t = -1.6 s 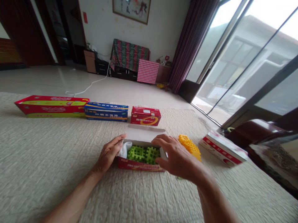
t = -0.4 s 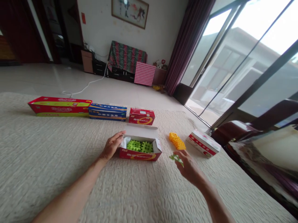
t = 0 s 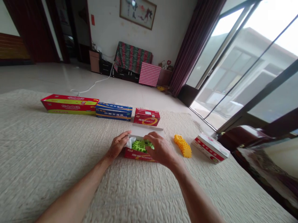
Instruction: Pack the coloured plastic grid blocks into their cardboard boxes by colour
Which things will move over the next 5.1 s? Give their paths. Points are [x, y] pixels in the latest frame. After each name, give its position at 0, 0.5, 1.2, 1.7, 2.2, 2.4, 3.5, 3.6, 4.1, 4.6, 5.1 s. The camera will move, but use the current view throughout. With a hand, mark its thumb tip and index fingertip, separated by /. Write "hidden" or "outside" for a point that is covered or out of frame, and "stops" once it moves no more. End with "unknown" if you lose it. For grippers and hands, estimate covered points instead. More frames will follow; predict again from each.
red cardboard box: [141, 147] [143, 148] [150, 176] [146, 203] [147, 202] [147, 201] [149, 215] [148, 218] [149, 221] [150, 217] [150, 220]
left hand: [129, 137]/[132, 133] [128, 137]/[132, 132] [128, 163]/[131, 151] [123, 184]/[121, 157] [114, 177]/[123, 162] [122, 182]/[123, 164] [128, 193]/[128, 179] [128, 192]/[128, 179] [116, 198]/[124, 180] [124, 203]/[126, 180] [122, 205]/[127, 182]
right hand: [150, 147]/[144, 141] [157, 144]/[154, 134] [182, 175]/[172, 169] [181, 199]/[172, 188] [175, 192]/[168, 177] [173, 188]/[167, 170] [184, 200]/[175, 183] [181, 201]/[174, 188] [179, 210]/[174, 194] [176, 212]/[174, 199] [180, 220]/[176, 211]

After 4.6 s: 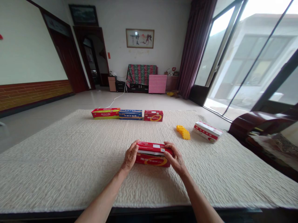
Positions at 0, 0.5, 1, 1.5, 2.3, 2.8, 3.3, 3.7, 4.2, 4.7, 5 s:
red cardboard box: [152, 154] [152, 155] [152, 155] [149, 155] [148, 155] [149, 155] [158, 137] [176, 114] [173, 116] stops
white and red cardboard box: [207, 132] [207, 132] [207, 132] [207, 132] [207, 132] [207, 132] [207, 132] [207, 132] [207, 132] [202, 129] [198, 128]
left hand: [138, 146]/[139, 141] [138, 147]/[140, 142] [137, 148]/[140, 142] [137, 149]/[139, 143] [136, 149]/[140, 143] [138, 149]/[141, 143] [151, 138]/[157, 129] [171, 115]/[171, 112] [168, 115]/[168, 114] [176, 125]/[180, 124] [180, 123]/[184, 117]
right hand: [165, 151]/[165, 148] [166, 153]/[165, 152] [167, 155]/[163, 148] [162, 157]/[157, 152] [159, 158]/[155, 153] [163, 160]/[158, 153] [173, 140]/[163, 132] [179, 118]/[177, 110] [181, 118]/[179, 111] unknown

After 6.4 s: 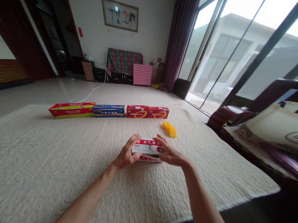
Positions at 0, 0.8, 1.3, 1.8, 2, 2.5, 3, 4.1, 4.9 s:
left hand: [138, 153]/[142, 139] [137, 155]/[142, 137] [137, 155]/[141, 136] [137, 154]/[140, 135] [138, 154]/[140, 135] [140, 154]/[140, 136] [131, 139]/[132, 143] [141, 161]/[144, 147] [130, 144]/[138, 143]
right hand: [163, 157]/[153, 139] [160, 157]/[151, 139] [160, 156]/[152, 142] [160, 153]/[155, 143] [160, 151]/[155, 143] [159, 143]/[159, 137] [161, 138]/[161, 139] [166, 144]/[165, 138] [167, 142]/[164, 133]

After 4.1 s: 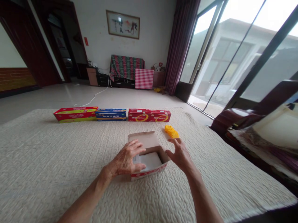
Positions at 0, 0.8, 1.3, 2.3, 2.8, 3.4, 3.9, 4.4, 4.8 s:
white and red cardboard box: [148, 160] [153, 151] [151, 140] [150, 135] [149, 135] [150, 135] [149, 134] [145, 133] [149, 133]
yellow grid block: hidden hidden hidden [172, 135] [176, 137] [173, 147] [181, 134] [146, 135] [144, 137]
left hand: [143, 166]/[145, 151] [131, 148]/[139, 147] [139, 137]/[145, 135] [141, 136]/[146, 132] [141, 136]/[146, 130] [140, 136]/[145, 130] [142, 138]/[144, 126] [143, 140]/[142, 122] [143, 140]/[142, 122]
right hand: [168, 149]/[167, 143] [169, 146]/[166, 137] [165, 136]/[162, 129] [172, 128]/[170, 126] [173, 138]/[176, 133] [172, 151]/[170, 142] [178, 138]/[175, 130] [147, 138]/[142, 130] [160, 124]/[158, 121]

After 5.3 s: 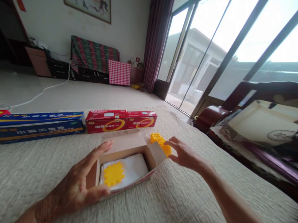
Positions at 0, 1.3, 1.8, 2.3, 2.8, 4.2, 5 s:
white and red cardboard box: [126, 166] [124, 167] [122, 166] [124, 167] [125, 167] [124, 166] [115, 169]
yellow grid block: [167, 149] [178, 150] [139, 161] [135, 166] stops
yellow grid block: hidden hidden hidden hidden [166, 148] [165, 164] [120, 163]
left hand: [109, 183]/[108, 145] [109, 185]/[109, 145] [110, 186]/[110, 145] [109, 185]/[110, 146] [109, 181]/[110, 146] [109, 187]/[110, 146] [113, 195]/[106, 143]
right hand: [171, 155]/[163, 146] [176, 158]/[174, 150] [141, 171]/[136, 160] [167, 141]/[162, 138] [173, 146]/[164, 142] [170, 167]/[165, 161] [124, 174]/[118, 163]

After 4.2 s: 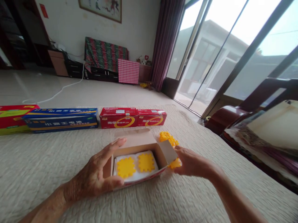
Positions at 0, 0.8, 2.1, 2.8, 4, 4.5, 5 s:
white and red cardboard box: [136, 161] [128, 162] [136, 161] [136, 161] [135, 161] [137, 161] [137, 160]
yellow grid block: [175, 163] [131, 158] [125, 166] stops
yellow grid block: hidden hidden [174, 146] [173, 166] [148, 160] stops
left hand: [122, 178]/[123, 140] [126, 187]/[119, 137] [124, 175]/[122, 140] [124, 175]/[122, 141] [124, 178]/[124, 140] [124, 175]/[123, 141] [125, 175]/[123, 142]
right hand: [180, 166]/[175, 160] [136, 168]/[130, 158] [177, 148]/[175, 142] [178, 168]/[174, 158] [157, 159]/[154, 150] [182, 141]/[177, 137] [177, 143]/[175, 140]

